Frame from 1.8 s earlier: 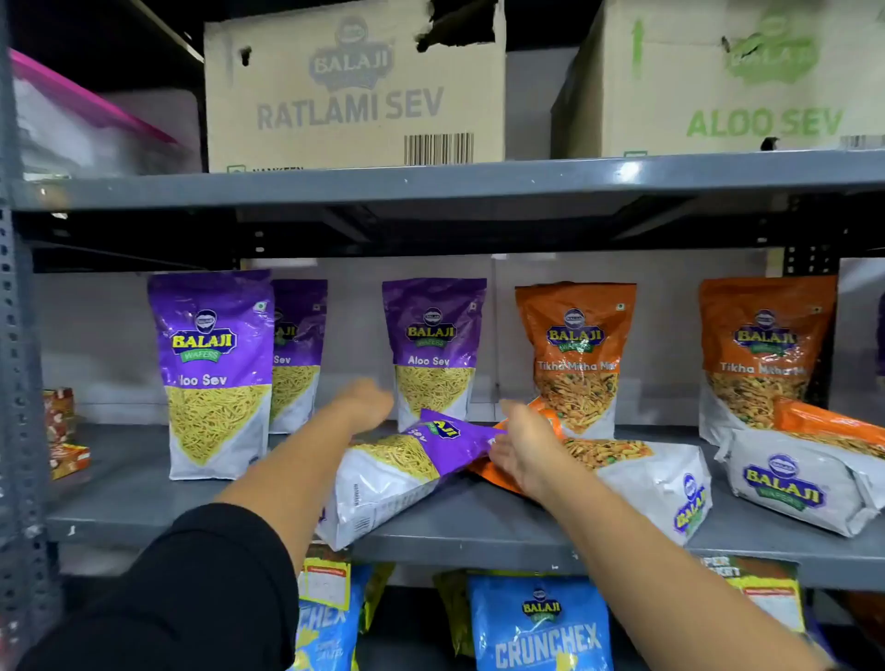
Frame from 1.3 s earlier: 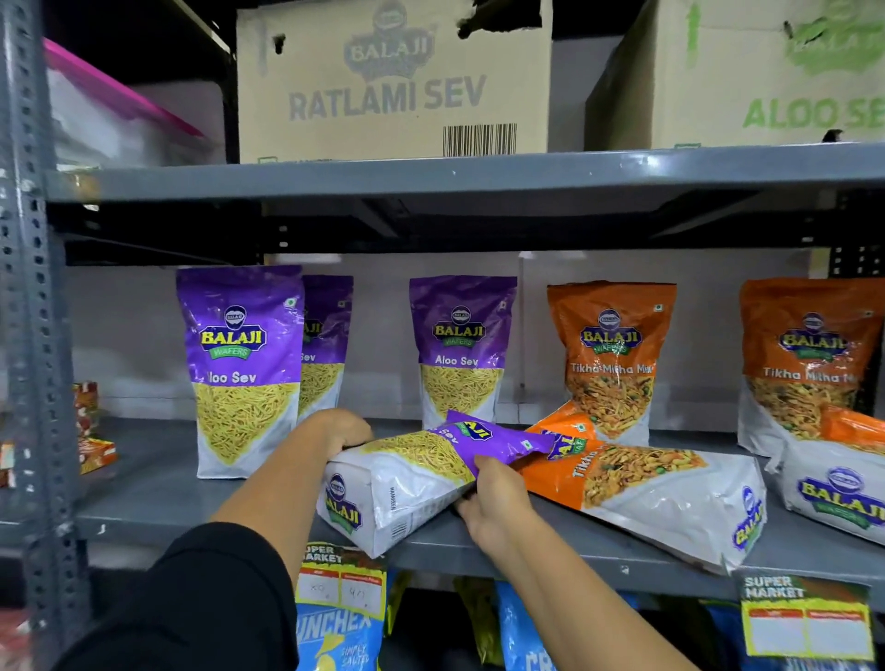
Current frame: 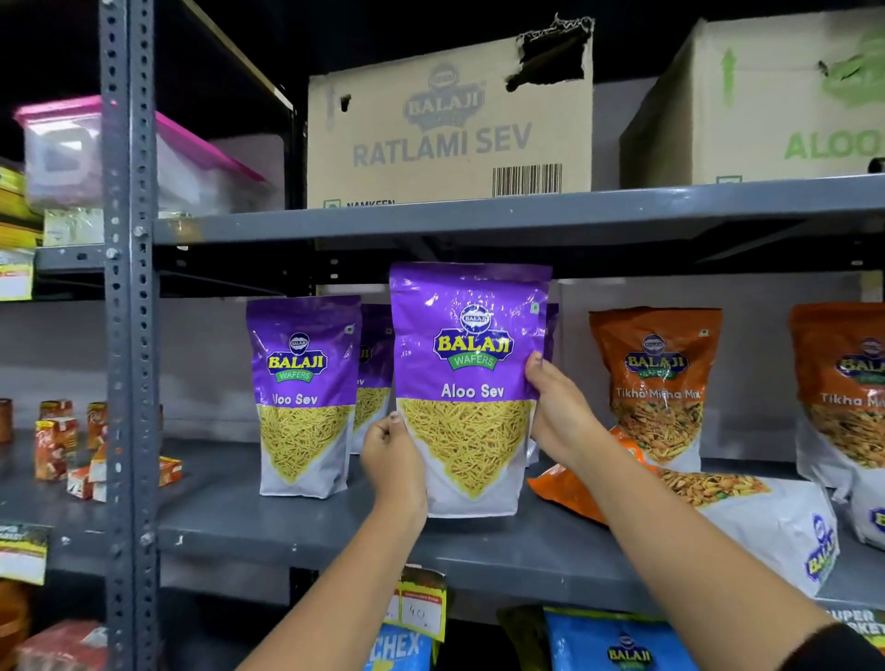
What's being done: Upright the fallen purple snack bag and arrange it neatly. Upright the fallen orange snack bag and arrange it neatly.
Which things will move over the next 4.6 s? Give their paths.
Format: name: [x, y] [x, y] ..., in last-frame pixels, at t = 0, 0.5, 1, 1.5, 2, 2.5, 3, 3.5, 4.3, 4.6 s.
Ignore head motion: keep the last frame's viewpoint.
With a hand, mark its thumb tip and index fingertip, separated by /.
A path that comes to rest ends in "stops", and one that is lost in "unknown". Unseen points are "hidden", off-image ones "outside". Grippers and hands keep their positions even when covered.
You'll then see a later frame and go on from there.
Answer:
orange Tikha Mitha Mix snack bag: [705, 502] [705, 502] [685, 512] [694, 464] [693, 427] [650, 416] [642, 412] stops
orange Tikha Mitha Mix snack bag: [868, 501] [868, 501] [868, 501] [868, 501] [868, 501] [868, 501] [868, 501] outside outside outside
left hand: [393, 414]/[407, 422] [395, 430]/[403, 430] [599, 488]/[599, 470] [593, 413]/[608, 417] [604, 342]/[614, 360] [586, 345]/[593, 364] [778, 357]/[779, 333] outside outside [867, 437]/outside
right hand: [528, 356]/[505, 360] [514, 375]/[497, 393] [692, 463]/[700, 470] [736, 456]/[734, 460] [779, 431]/[759, 433] [723, 426]/[708, 429] outside outside outside outside

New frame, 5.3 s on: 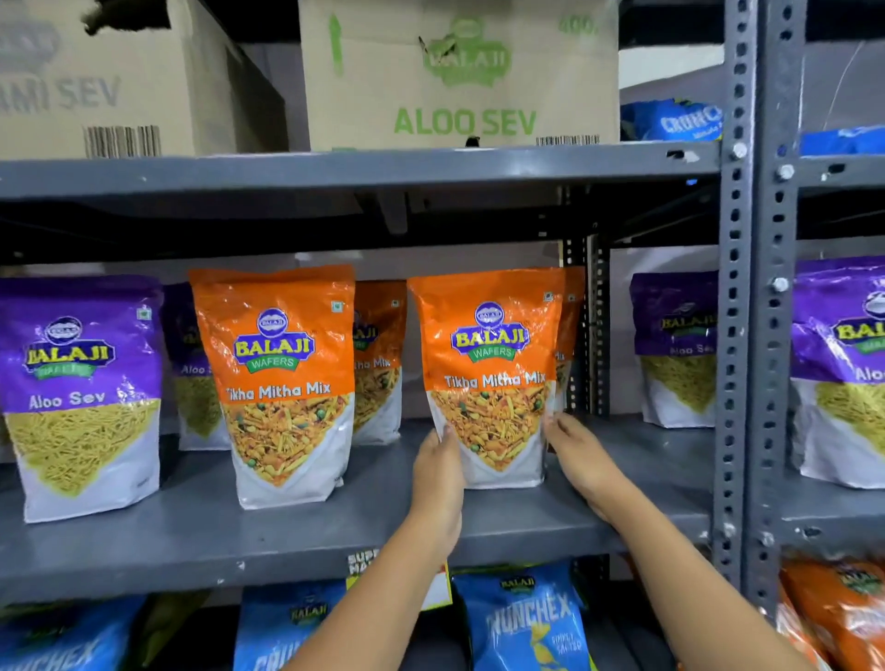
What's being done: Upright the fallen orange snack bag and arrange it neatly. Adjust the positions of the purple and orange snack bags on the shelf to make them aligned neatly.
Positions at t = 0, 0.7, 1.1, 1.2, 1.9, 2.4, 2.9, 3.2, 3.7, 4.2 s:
purple Aloo Sev snack bag: [80, 397] [80, 397] [80, 397] [80, 397] [80, 397] [80, 397] [80, 397] [93, 395] [153, 392] [152, 391]
orange Tikha Mitha Mix snack bag: [279, 387] [279, 387] [279, 387] [279, 387] [290, 387] [333, 382] [349, 383] stops
orange Tikha Mitha Mix snack bag: [489, 379] [546, 373] [549, 373] [549, 375] [563, 376] stops
left hand: [452, 429]/[464, 424] [504, 435]/[505, 433] [504, 444]/[509, 436] [503, 439]/[498, 429] [224, 427]/[262, 431] [278, 430]/[309, 427] [105, 439]/[109, 411] [12, 442]/[46, 441] [72, 451]/[89, 447] [79, 458]/[87, 457]
right hand: [547, 417]/[531, 429] [607, 401]/[586, 413] [610, 402]/[591, 413] [610, 403]/[597, 412] [338, 416]/[334, 416] [384, 416]/[380, 446] [395, 410]/[399, 425] [141, 451]/[142, 472] [153, 435]/[168, 449] [151, 437]/[173, 446]

